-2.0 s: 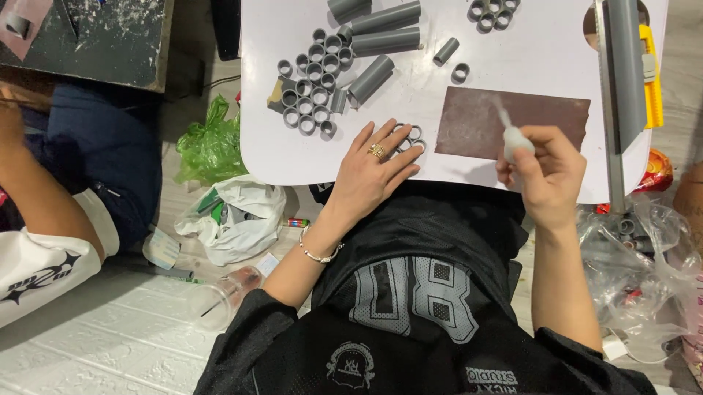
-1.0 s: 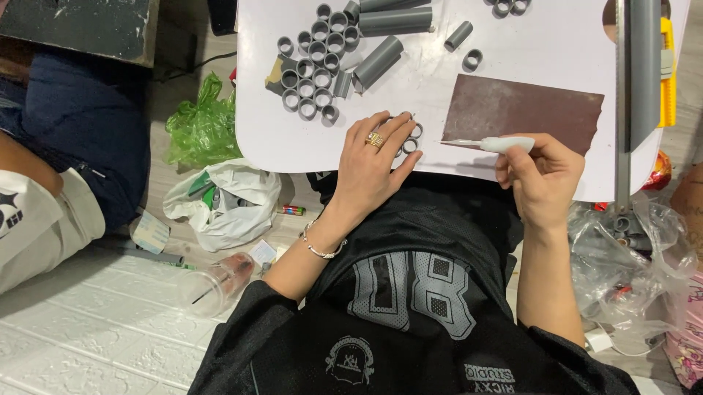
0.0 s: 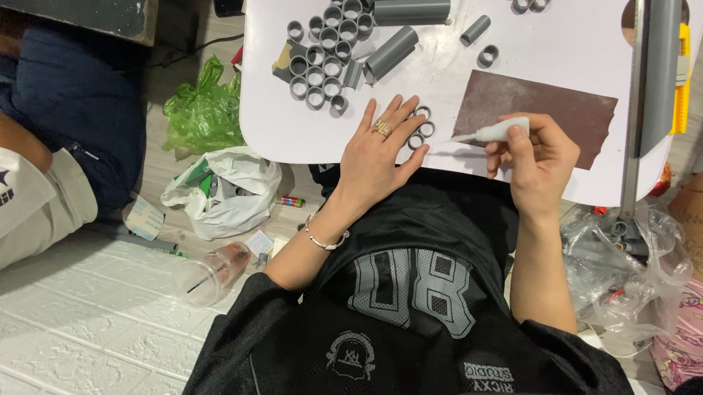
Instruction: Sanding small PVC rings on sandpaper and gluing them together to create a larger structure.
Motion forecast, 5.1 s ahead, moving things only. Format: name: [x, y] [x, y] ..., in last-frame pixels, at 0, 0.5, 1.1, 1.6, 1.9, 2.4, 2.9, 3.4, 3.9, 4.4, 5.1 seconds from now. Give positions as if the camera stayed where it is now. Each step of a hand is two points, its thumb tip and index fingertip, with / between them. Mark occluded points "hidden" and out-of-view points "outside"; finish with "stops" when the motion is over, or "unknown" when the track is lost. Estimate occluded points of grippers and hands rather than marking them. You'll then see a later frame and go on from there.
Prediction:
white glue bottle with thin nozzle: [500, 131] [486, 124] [487, 124] [487, 126] [489, 125] [494, 124] [493, 129] stops
left hand: [425, 146]/[422, 117] [431, 149]/[423, 114] [427, 145]/[426, 114] [426, 145]/[427, 116] [425, 145]/[429, 117] [404, 145]/[422, 121] [401, 143]/[419, 133] [418, 157]/[416, 119] [426, 150]/[419, 117] [423, 155]/[418, 121] [417, 160]/[417, 127]
right hand: [512, 129]/[505, 121] [500, 116]/[486, 116] [500, 117]/[483, 116] [498, 118]/[484, 118] [501, 117]/[485, 116] [508, 114]/[490, 116] [504, 117]/[487, 120] [508, 115]/[490, 117] [506, 114]/[489, 116] [505, 115]/[488, 115] [500, 116]/[486, 116]

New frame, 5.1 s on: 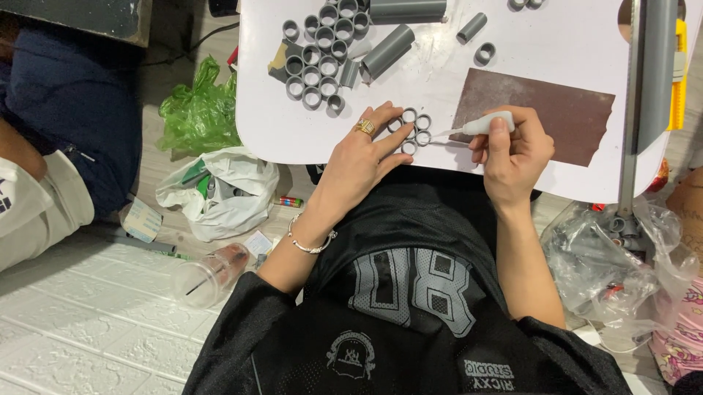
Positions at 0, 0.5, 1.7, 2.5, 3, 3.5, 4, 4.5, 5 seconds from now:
white glue bottle with thin nozzle: [487, 124] [484, 123] [488, 93] [489, 102] [491, 119] [493, 121] [492, 116] [486, 120] [492, 120]
small cluster of grey PVC rings: [409, 131] [409, 131] [413, 103] [408, 111] [411, 123] stops
left hand: [414, 159]/[414, 125] [418, 161]/[415, 124] [425, 127]/[417, 107] [420, 129]/[411, 113] [420, 140]/[413, 126] [422, 140]/[413, 124] [426, 140]/[416, 122] [424, 140]/[416, 123] [423, 146]/[412, 115]
right hand: [497, 113]/[483, 113] [494, 111]/[480, 112] [500, 89]/[488, 87] [515, 94]/[495, 99] [498, 114]/[491, 115] [506, 112]/[494, 116] [503, 115]/[503, 112] [497, 118]/[497, 115] [505, 118]/[510, 117]

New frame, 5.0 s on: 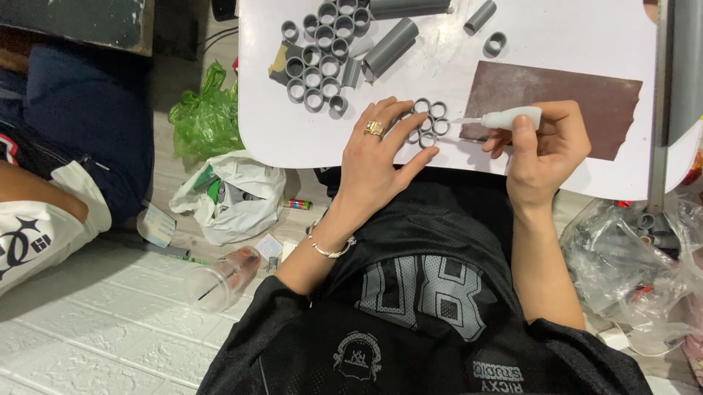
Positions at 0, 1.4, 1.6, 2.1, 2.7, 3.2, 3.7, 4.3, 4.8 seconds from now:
white glue bottle with thin nozzle: [509, 118] [494, 156] [491, 150] [493, 149] [486, 149] [484, 148] [482, 143] [497, 131] [485, 117]
small cluster of grey PVC rings: [425, 122] [429, 134] [426, 136] [423, 138] [424, 139] [425, 138] [417, 133] [427, 120] [438, 123]
left hand: [436, 148]/[423, 116] [429, 150]/[436, 133] [429, 152]/[434, 133] [430, 151]/[432, 131] [433, 153]/[432, 133] [434, 150]/[432, 134] [435, 147]/[429, 126] [443, 136]/[438, 113] [462, 144]/[471, 112]
right hand: [522, 116]/[528, 115] [516, 157]/[509, 155] [514, 151]/[507, 148] [515, 146]/[507, 144] [509, 144]/[501, 144] [506, 144]/[498, 143] [509, 141]/[504, 138] [523, 132]/[508, 126] [504, 128]/[493, 116]

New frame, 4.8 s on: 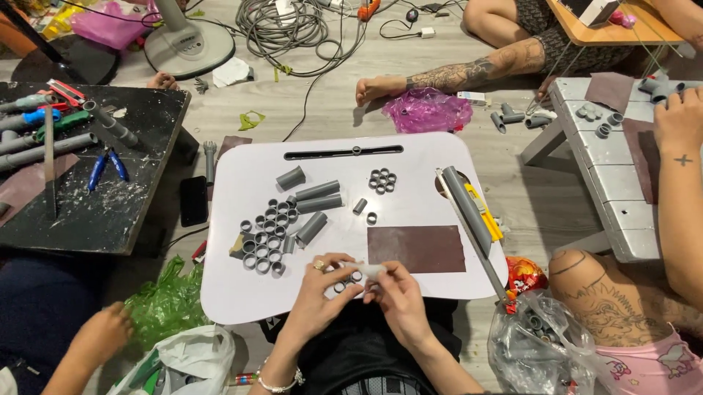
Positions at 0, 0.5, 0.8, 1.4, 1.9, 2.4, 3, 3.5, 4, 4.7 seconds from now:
white glue bottle with thin nozzle: [370, 271] [341, 266] [343, 267] [347, 281] [362, 289] stops
small cluster of grey PVC rings: [345, 280] [351, 284] [345, 286] [325, 267] stops
small grey PVC ring piece: hidden hidden [364, 284] [402, 278] [393, 275] [393, 276] [393, 277] [390, 281] [396, 285] [393, 280]
left hand: [361, 288]/[361, 270] [347, 272]/[354, 265] [348, 269]/[353, 265] [350, 283]/[351, 278] [367, 294]/[364, 287] [369, 290]/[365, 286] stops
right hand: [382, 276]/[375, 271] [358, 281]/[363, 267] [359, 280]/[361, 275] [395, 271]/[392, 267] [391, 280]/[390, 268] [384, 277]/[386, 270] stops

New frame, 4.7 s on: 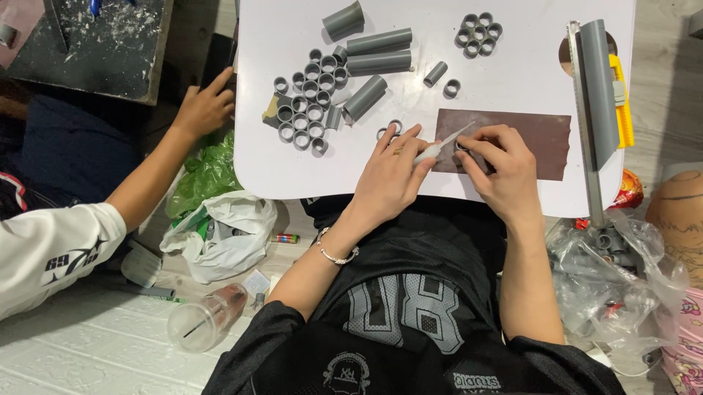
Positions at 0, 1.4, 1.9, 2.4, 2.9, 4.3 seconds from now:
small grey PVC ring piece: [467, 151] [472, 142] [464, 136] [471, 139] [462, 152] [468, 151]

